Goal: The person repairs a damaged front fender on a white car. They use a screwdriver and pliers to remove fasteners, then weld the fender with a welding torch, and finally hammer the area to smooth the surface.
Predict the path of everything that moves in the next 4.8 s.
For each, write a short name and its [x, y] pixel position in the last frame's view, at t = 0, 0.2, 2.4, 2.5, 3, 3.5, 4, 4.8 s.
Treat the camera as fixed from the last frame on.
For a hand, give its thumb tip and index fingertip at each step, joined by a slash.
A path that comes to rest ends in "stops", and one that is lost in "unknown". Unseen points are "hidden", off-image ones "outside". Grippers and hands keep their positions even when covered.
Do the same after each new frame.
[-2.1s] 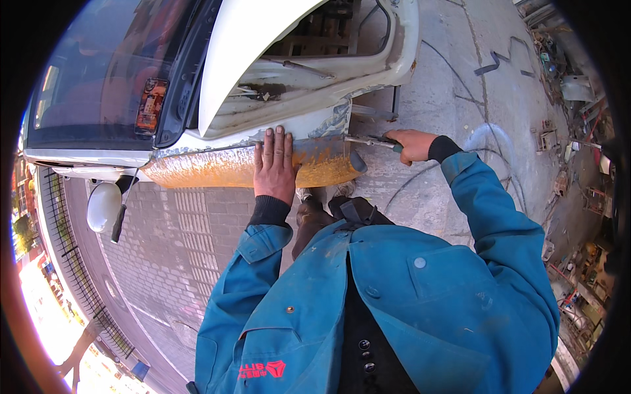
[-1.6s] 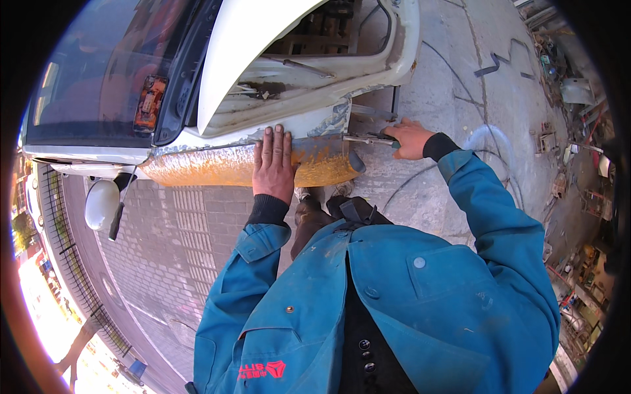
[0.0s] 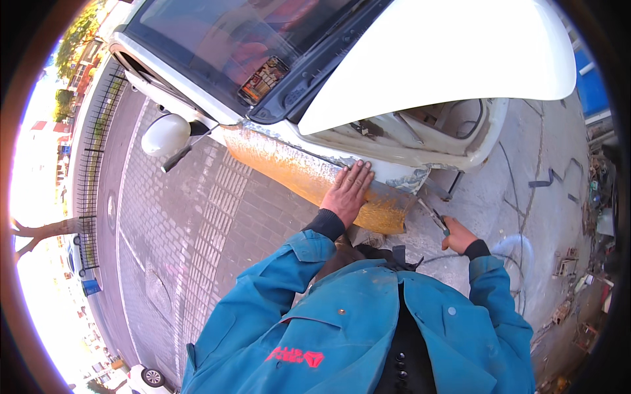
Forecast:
green-handled locking pliers: [435, 216] [448, 224] [406, 195] [407, 196] [416, 188] [421, 191] stops
rusty sheet-metal fender panel: [308, 178] [306, 176] [301, 171] [301, 170] [302, 171] [296, 170] stops
left hand: [365, 201]/[371, 170] [365, 202]/[373, 171] [385, 205]/[382, 194] [385, 206]/[381, 195] [380, 206]/[376, 197] [386, 205]/[381, 194] stops
right hand: [442, 246]/[444, 219] [439, 251]/[436, 233] [398, 191]/[397, 184] [398, 191]/[396, 184] [407, 196]/[403, 181] [417, 202]/[411, 182] [417, 203]/[412, 181] [423, 211]/[412, 183]

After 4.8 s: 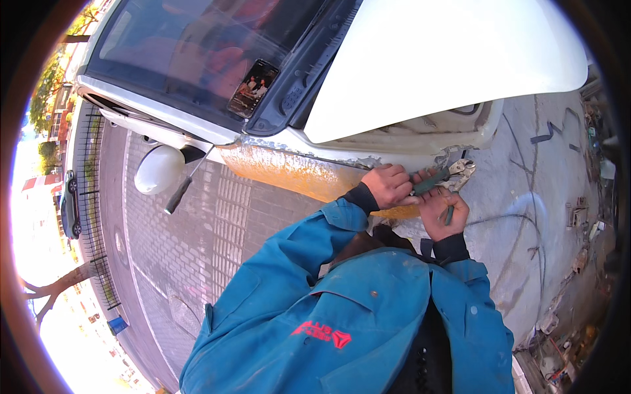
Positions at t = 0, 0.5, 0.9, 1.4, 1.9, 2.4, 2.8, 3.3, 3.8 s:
green-handled locking pliers: [444, 178] [475, 201] [452, 212] [448, 201] [447, 195] [449, 194] [451, 192] [448, 191] [444, 189]
rusty sheet-metal fender panel: [310, 176] [335, 182] [337, 183] [338, 182] [337, 182] [321, 178] [321, 180] [318, 180] [314, 181]
left hand: [414, 198]/[400, 190] [411, 185]/[409, 176] [413, 174]/[413, 148] [413, 175]/[414, 147] [413, 175]/[413, 148] [417, 175]/[417, 148] [417, 173]/[417, 148] [415, 173]/[416, 148] [418, 175]/[422, 149]
right hand: [448, 198]/[431, 169] [469, 235]/[468, 202] [459, 239]/[457, 210] [460, 226]/[454, 198] [458, 213]/[454, 194] [455, 211]/[461, 199] [458, 207]/[462, 194] [454, 204]/[461, 195] [448, 204]/[454, 192]

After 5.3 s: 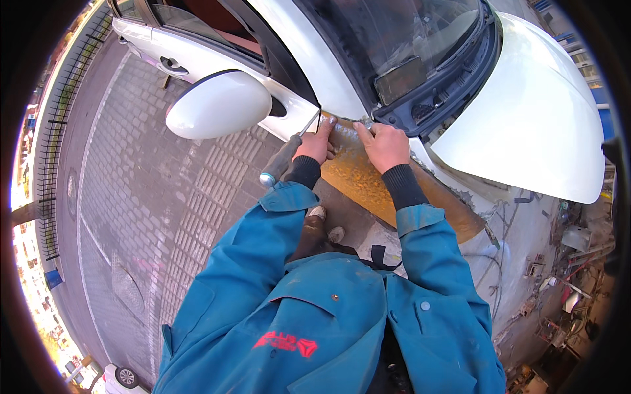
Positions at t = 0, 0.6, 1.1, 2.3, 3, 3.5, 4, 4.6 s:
rusty sheet-metal fender panel: [386, 181] [384, 184] [378, 184] [397, 185] [396, 185] [388, 182] [390, 184] [409, 193]
left hand: [334, 117]/[331, 147] [333, 125]/[332, 145] [286, 180]/[283, 191] [312, 144]/[293, 135] [312, 139]/[295, 140] [304, 133]/[289, 137] [294, 127]/[287, 136] [405, 168]/[417, 141]
right hand: [358, 126]/[372, 140] [365, 126]/[378, 139] [346, 144]/[364, 156] [340, 146]/[354, 160] [363, 155]/[370, 168] [381, 186]/[409, 170] [376, 187]/[407, 167] [391, 200]/[416, 180]

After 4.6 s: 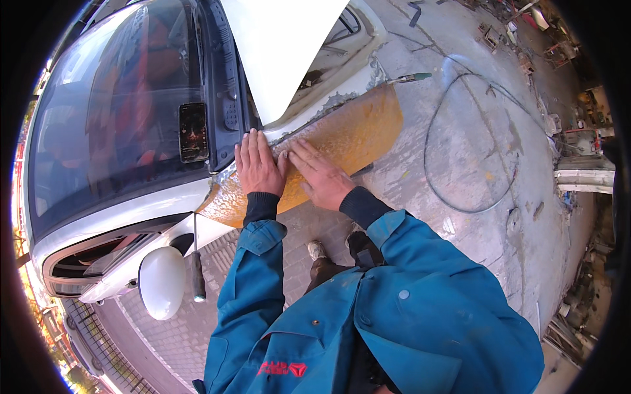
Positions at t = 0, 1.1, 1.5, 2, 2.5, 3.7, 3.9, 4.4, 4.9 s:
left hand: [282, 153]/[259, 132] [271, 150]/[261, 134] [269, 147]/[260, 133] [326, 122]/[307, 101] [318, 116]/[306, 106] [320, 111]/[310, 106] [321, 111]/[310, 107] [316, 110]/[309, 109] [313, 110]/[306, 107]
right hand: [307, 180]/[295, 149] [370, 104]/[388, 94] [373, 105]/[385, 103] [371, 102]/[384, 101] [372, 164]/[357, 178] [368, 162]/[355, 156] [367, 161]/[354, 157] [364, 160]/[351, 171] [374, 160]/[350, 174]

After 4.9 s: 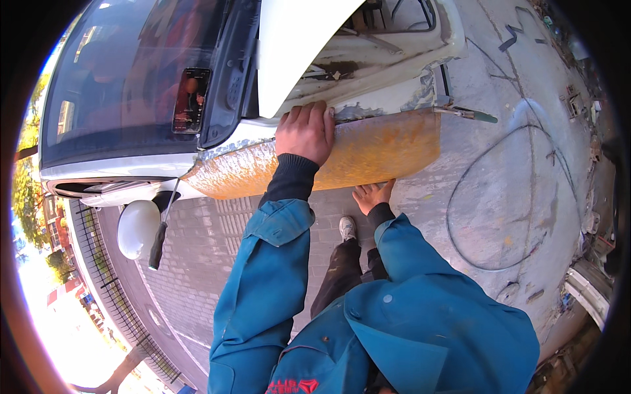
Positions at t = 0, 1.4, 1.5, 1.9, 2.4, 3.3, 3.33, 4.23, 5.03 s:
red-handled welding torch with cable: [555, 158] [555, 158] [555, 158] [555, 158] [544, 209] [507, 290] [500, 292] hidden [462, 222]
rusty sheet-metal fender panel: [325, 156] [353, 154] [352, 152] [303, 143] [256, 148] [334, 155] stops
left hand: [328, 110]/[324, 104] [308, 100]/[300, 101] [300, 98]/[292, 97] [225, 91]/[212, 87] [176, 83]/[157, 83] [317, 101]/[311, 107] stops
right hand: [395, 176]/[367, 178] [401, 215]/[388, 218] [418, 235]/[407, 235] [440, 258]/[434, 259] [449, 254]/[446, 255] [542, 366]/[539, 360] [535, 378]/[534, 369] [538, 355]/[546, 331] [567, 279]/[562, 277]

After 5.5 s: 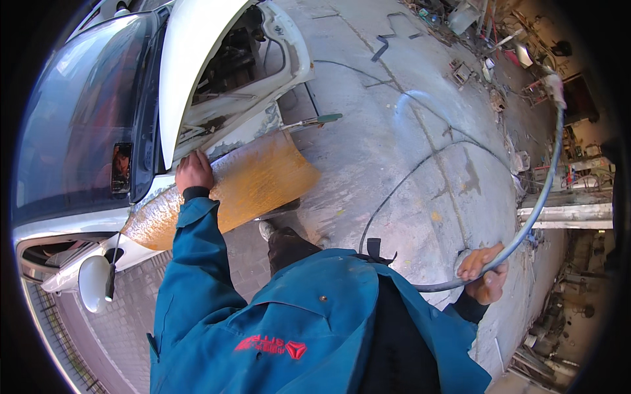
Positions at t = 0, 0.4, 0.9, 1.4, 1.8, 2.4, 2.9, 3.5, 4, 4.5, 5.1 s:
red-handled welding torch with cable: [555, 91] [525, 217] [325, 119] [276, 127] [277, 126] [292, 127] [280, 126] [269, 130] [256, 131] [264, 124] [343, 172]
rusty sheet-metal fender panel: [229, 192] [222, 192] [215, 197] [210, 198] [219, 201] [220, 206] [222, 209] [221, 206] [221, 205] [217, 205] [230, 204]
left hand: [200, 150]/[198, 158] [203, 149]/[202, 158] [206, 150]/[205, 160] [206, 151]/[205, 154] [234, 226]/[239, 232] [226, 238]/[231, 217] [229, 245]/[234, 223] [225, 242]/[231, 219] [222, 241]/[231, 220] [224, 239]/[242, 225] [226, 238]/[245, 226]
right hand: [489, 275]/[486, 259] [512, 213]/[500, 206] [287, 144]/[296, 146] [247, 157]/[258, 152] [245, 156]/[256, 151] [248, 157]/[259, 150] [246, 156]/[256, 150] [243, 157]/[253, 151] [240, 158]/[250, 150] [243, 155]/[253, 150] [318, 185]/[313, 162]

